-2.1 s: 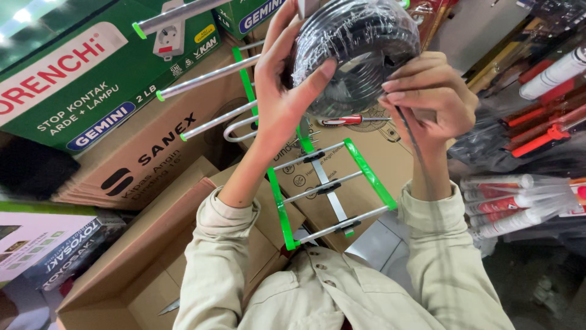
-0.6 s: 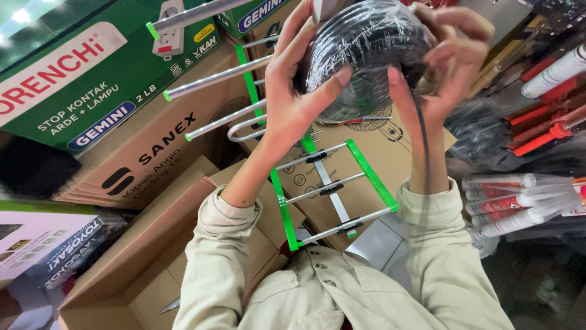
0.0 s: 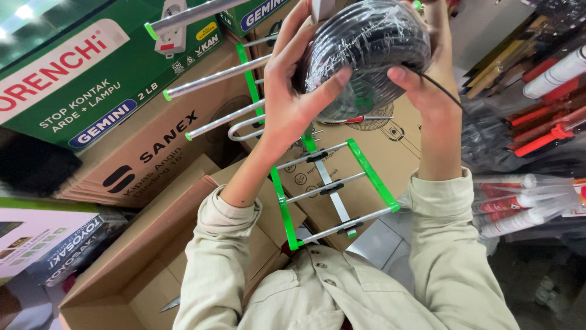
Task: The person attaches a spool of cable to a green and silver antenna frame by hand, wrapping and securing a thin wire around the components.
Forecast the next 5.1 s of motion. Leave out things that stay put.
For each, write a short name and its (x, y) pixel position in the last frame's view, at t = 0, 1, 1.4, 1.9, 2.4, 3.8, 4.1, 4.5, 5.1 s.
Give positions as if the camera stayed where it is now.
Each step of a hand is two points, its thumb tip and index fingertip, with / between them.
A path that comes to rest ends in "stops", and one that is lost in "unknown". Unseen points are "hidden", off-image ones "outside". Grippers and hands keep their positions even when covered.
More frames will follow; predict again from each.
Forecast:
plastic-wrapped coil of black cable: (363, 60) (354, 58) (340, 71) (340, 124) (374, 73) (354, 67) (352, 71) (353, 70) (358, 64)
thin black cable tie: (440, 88) (462, 67) (433, 82) (403, 128) (377, 169) (474, 109) (471, 115) (444, 128) (425, 118)
left hand: (345, 77)/(327, 28) (321, 64)/(314, 23) (321, 84)/(313, 30) (352, 82)/(338, 39) (335, 111)/(325, 58) (334, 85)/(320, 44) (331, 85)/(319, 46) (333, 84)/(323, 49) (341, 76)/(324, 44)
right hand: (391, 76)/outside (385, 57)/outside (376, 80)/(385, 22) (348, 146)/(364, 103) (383, 152)/(387, 150) (450, 105)/(462, 101) (464, 115)/(482, 113) (414, 120)/(435, 120) (388, 108)/(405, 111)

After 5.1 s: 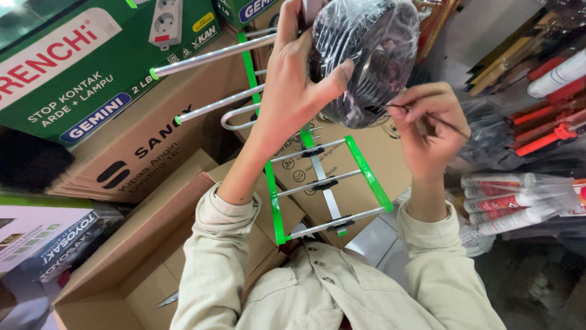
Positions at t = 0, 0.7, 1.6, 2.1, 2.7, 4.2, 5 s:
plastic-wrapped coil of black cable: (364, 60) (363, 63) (368, 61) (369, 61) (392, 67) (373, 77) (368, 80)
thin black cable tie: (430, 116) (426, 109) (414, 124) (400, 148) hidden (438, 75) (446, 64)
left hand: (347, 71)/(330, 38) (349, 74)/(331, 32) (353, 67)/(334, 38) (360, 65)/(338, 41) (368, 96)/(339, 16) (368, 86)/(328, 33) (365, 92)/(328, 37)
right hand: (393, 106)/(410, 109) (388, 106)/(413, 95) (386, 114)/(382, 106) (335, 124)/(383, 105) (452, 111)/(403, 68) (408, 121)/(442, 58) (396, 118)/(428, 50)

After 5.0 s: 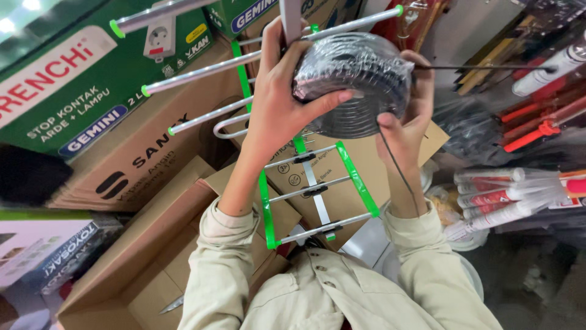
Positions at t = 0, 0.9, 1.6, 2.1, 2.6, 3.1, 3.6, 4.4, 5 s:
plastic-wrapped coil of black cable: (353, 85) (438, 81) (368, 163) (350, 139) (312, 119) (322, 122) (364, 148) (371, 118) (339, 104)
green and silver antenna: (297, 126) (281, 130) (293, 120) (297, 110) (284, 94) (286, 95) (270, 99) (280, 106) (277, 103)
thin black cable tie: (426, 68) (507, 79) (356, 104) (341, 75) (312, 48) (320, 67) (361, 90) (366, 48) (332, 39)
left hand: (350, 97)/(312, 45) (311, 47)/(297, 13) (320, 37)/(305, 33) (323, 28)/(309, 23) (323, 17)/outside (321, 31)/(305, 17) (309, 15)/outside outside outside
right hand: (380, 121)/(409, 54) (446, 88)/(500, 75) (375, 153)/(359, 98) (358, 127)/(343, 81) (322, 107)/(311, 50) (323, 114)/(315, 52) (370, 141)/(363, 88) (371, 108)/(372, 47) (341, 90)/(331, 27)

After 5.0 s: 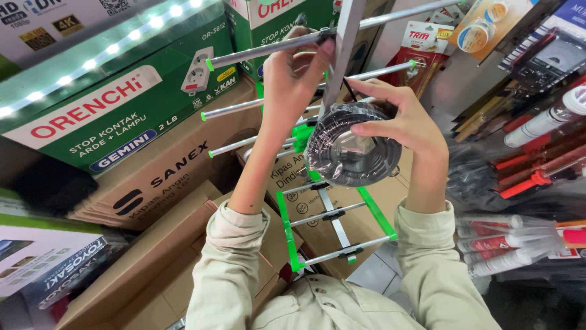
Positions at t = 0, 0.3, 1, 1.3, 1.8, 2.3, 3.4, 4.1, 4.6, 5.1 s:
plastic-wrapped coil of black cable: (354, 145) (361, 147) (370, 136) (360, 145) (356, 154) (348, 150) (341, 158) (363, 153) (359, 155) (345, 151)
green and silver antenna: (313, 143) (316, 145) (320, 144) (326, 144) (326, 144) (326, 144) (326, 144) (308, 155) stops
thin black cable tie: (352, 92) (348, 94) (349, 87) (345, 96) (349, 106) (353, 117) (349, 120) (345, 119) (348, 121) (343, 117)
left hand: (327, 48)/(322, 52) (318, 59)/(311, 69) (312, 89)/(315, 71) (323, 110)/(330, 102) (359, 160)/(381, 132) (352, 122)/(359, 115) (316, 90)/(332, 76) (326, 106)/(316, 101) (330, 108)/(332, 101) (322, 90)/(318, 85)
right hand: (357, 133)/(350, 82) (364, 132)/(350, 86) (379, 117)/(364, 78) (365, 127)/(356, 90) (357, 124)/(349, 98) (351, 115)/(348, 102) (376, 136)/(377, 137) (420, 124)/(404, 124) (412, 114)/(401, 113) (390, 118)/(384, 117)

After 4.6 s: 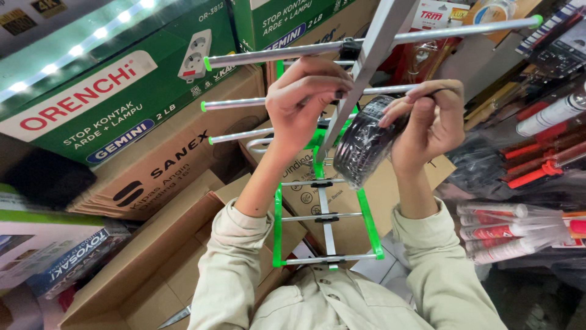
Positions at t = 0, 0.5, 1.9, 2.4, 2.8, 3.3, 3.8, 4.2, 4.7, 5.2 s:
plastic-wrapped coil of black cable: (369, 140) (353, 136) (349, 138) (328, 147) (343, 154) (356, 159) (432, 181) (445, 168) (482, 157) (495, 180)
green and silver antenna: (321, 145) (322, 140) (320, 141) (319, 140) (318, 141) (322, 141) (323, 139) (328, 134) (350, 133) (334, 133)
thin black cable tie: (359, 105) (353, 100) (347, 98) (343, 108) (348, 108) (351, 111) (376, 115) (361, 151) (393, 113) (395, 115)
left hand: (340, 90)/(342, 82) (332, 71)/(328, 64) (322, 66)/(323, 59) (316, 62)/(313, 56) (321, 65)/(319, 57) (319, 68)/(311, 68) (316, 71)/(310, 61) (332, 86)/(306, 59) (349, 121)/(361, 87) (356, 110)/(361, 51)
right hand: (429, 98)/(416, 97) (403, 102)/(396, 100) (404, 85)/(394, 91) (347, 128)/(344, 126) (375, 134)/(374, 136) (402, 135)/(400, 133) (438, 111)/(424, 126) (448, 128)/(431, 127) (470, 134)/(465, 114) (488, 158)/(471, 135)

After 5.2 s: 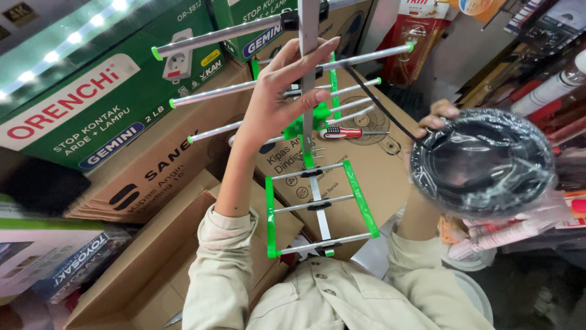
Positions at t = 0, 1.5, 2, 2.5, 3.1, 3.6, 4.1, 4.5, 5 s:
plastic-wrapped coil of black cable: (483, 163) (337, 175) (333, 166) (329, 179) (332, 189) (332, 190) (340, 176) (333, 193) (328, 193)
green and silver antenna: (307, 126) (309, 135) (311, 134) (310, 136) (311, 138) (310, 139) stops
thin black cable tie: (380, 105) (346, 121) (336, 122) (346, 150) (365, 191) (403, 193) (429, 172) (373, 209) (383, 188)
left hand: (334, 102)/(334, 42) (350, 82)/(351, 77) (353, 82)/(348, 76) (358, 90)/(350, 83) (361, 92)/(352, 84) (362, 100)/(349, 92) (360, 100)/(348, 90) (362, 105)/(349, 95) (365, 113)/(358, 99)
right hand: (474, 141)/(456, 120) (384, 176)/(384, 164) (344, 175)/(345, 176) (363, 181)/(365, 176) (383, 162)/(377, 158) (511, 150)/(498, 142) (559, 130)/(541, 127) (360, 188)/(351, 170) (353, 220)/(339, 185)

